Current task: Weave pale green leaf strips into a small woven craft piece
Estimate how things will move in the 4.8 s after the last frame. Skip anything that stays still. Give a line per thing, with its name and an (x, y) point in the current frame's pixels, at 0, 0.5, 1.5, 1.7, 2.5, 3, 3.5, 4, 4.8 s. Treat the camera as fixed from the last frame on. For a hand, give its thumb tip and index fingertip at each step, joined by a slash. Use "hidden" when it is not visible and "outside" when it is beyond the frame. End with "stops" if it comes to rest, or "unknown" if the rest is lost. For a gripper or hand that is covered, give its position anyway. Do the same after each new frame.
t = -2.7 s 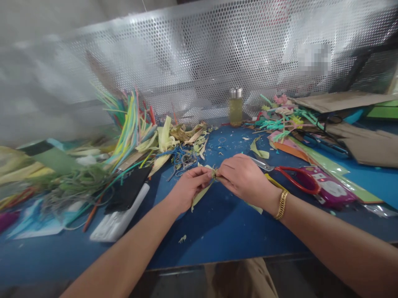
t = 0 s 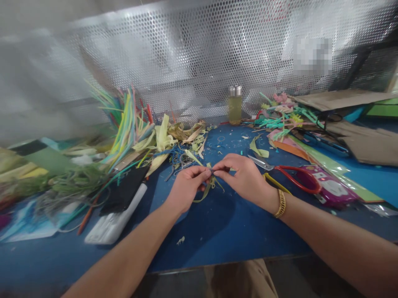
pale green woven leaf piece with long loose strips: (210, 175) (211, 175) (220, 184) stops
small pale leaf craft figure: hidden hidden hidden hidden (196, 142) (187, 155) (187, 155) (186, 164) (24, 221)
left hand: (214, 172)/(212, 177) (214, 174)/(211, 181) (220, 185)/(218, 185) (211, 176)/(211, 183) (186, 154)/(184, 149) (189, 158)/(183, 155) (187, 158)/(179, 158) (184, 157)/(179, 156) (22, 214)/outside
right hand: (217, 171)/(213, 171) (216, 173)/(218, 177) (223, 137)/(225, 139) (218, 125)/(217, 126) (203, 140)/(204, 141) (191, 162)/(197, 161) (191, 164)/(198, 165) (199, 163)/(200, 158) (201, 164)/(200, 162)

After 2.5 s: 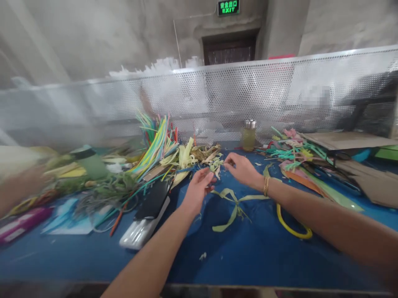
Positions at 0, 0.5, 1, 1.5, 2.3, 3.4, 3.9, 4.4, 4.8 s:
pale green woven leaf piece with long loose strips: (237, 203) (237, 203) (237, 203) (237, 203) (237, 203) (237, 203) (237, 203) (231, 201) (231, 174)
small pale leaf craft figure: (219, 165) (214, 176) (215, 175) (211, 183) (88, 214) hidden hidden hidden hidden
left hand: (214, 175)/(210, 169) (217, 178)/(210, 175) (216, 178)/(207, 177) (211, 177)/(206, 175) (87, 208)/(76, 207) (42, 186)/(60, 175) (199, 181)/(200, 178) (216, 170)/(214, 177) (226, 171)/(224, 180)
right hand: (225, 163)/(226, 164) (219, 182)/(222, 181) (218, 183)/(222, 185) (222, 183)/(222, 179) (224, 185)/(222, 182) (227, 183)/(224, 181) (236, 175)/(233, 174) (230, 202)/(237, 204) (234, 169)/(239, 176)

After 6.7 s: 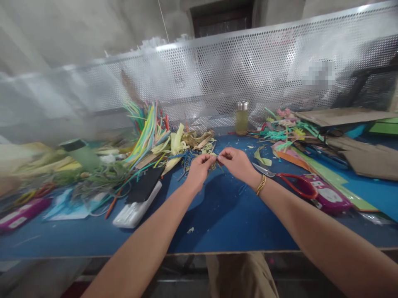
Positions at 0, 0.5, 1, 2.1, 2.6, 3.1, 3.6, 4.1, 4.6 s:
left hand: (218, 157)/(215, 162) (216, 160)/(213, 165) (218, 161)/(214, 164) (217, 157)/(212, 161) (215, 158)/(215, 153) (215, 155)/(213, 155) stops
right hand: (220, 158)/(220, 162) (219, 160)/(219, 157) (222, 158)/(216, 154) (218, 160)/(217, 160) (219, 157)/(219, 156) (217, 157)/(221, 155) (217, 156)/(220, 156) (216, 164)/(210, 166) (216, 161)/(217, 159)

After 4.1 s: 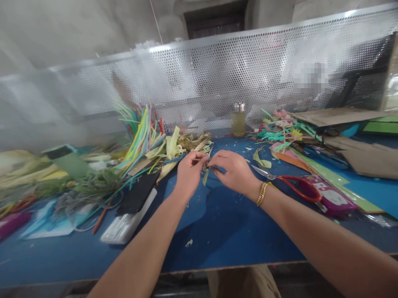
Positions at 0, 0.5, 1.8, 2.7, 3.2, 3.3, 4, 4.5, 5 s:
pale green woven leaf piece with long loose strips: (207, 164) (210, 162) (215, 162) (216, 163) (215, 163) (215, 163) (212, 163) (214, 164) (210, 163)
left hand: (209, 158)/(207, 160) (211, 157)/(209, 160) (220, 163)/(212, 160) (219, 165)/(214, 160) (217, 163)/(213, 161) (216, 161)/(213, 161) (213, 158)/(211, 162) (213, 163)/(211, 166) (209, 167)/(209, 167)
right hand: (215, 169)/(209, 170) (215, 165)/(216, 163) (217, 159)/(217, 163) (219, 155)/(220, 161) (221, 161)/(219, 159) (221, 161)/(218, 159) (217, 163)/(214, 163) stops

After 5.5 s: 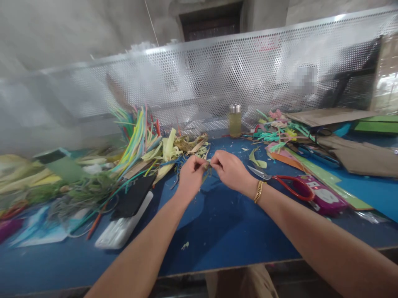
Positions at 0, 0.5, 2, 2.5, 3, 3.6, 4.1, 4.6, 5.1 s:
left hand: (207, 164)/(206, 166) (205, 168)/(205, 168) (214, 169)/(206, 167) (209, 168)/(206, 168) (205, 165)/(208, 165) (205, 162)/(208, 163) (208, 165)/(210, 166) (209, 163)/(208, 164) (213, 163)/(205, 157)
right hand: (216, 164)/(216, 168) (214, 165)/(213, 168) (215, 166)/(218, 170) (216, 162)/(215, 169) (215, 164)/(212, 165) (205, 166)/(210, 162) (208, 164)/(212, 163) (211, 168)/(209, 164) (212, 164)/(212, 163)

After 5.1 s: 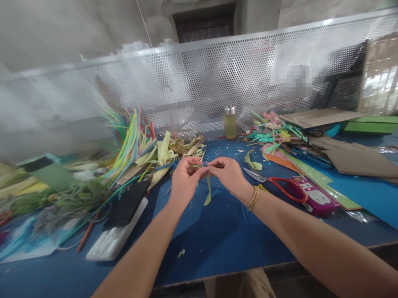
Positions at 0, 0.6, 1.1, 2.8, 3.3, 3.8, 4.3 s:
left hand: (207, 168)/(200, 162) (203, 167)/(203, 165) (204, 166)/(204, 165) (204, 168)/(202, 173) (205, 169)/(202, 175) (206, 170)/(203, 172) (207, 168)/(204, 172)

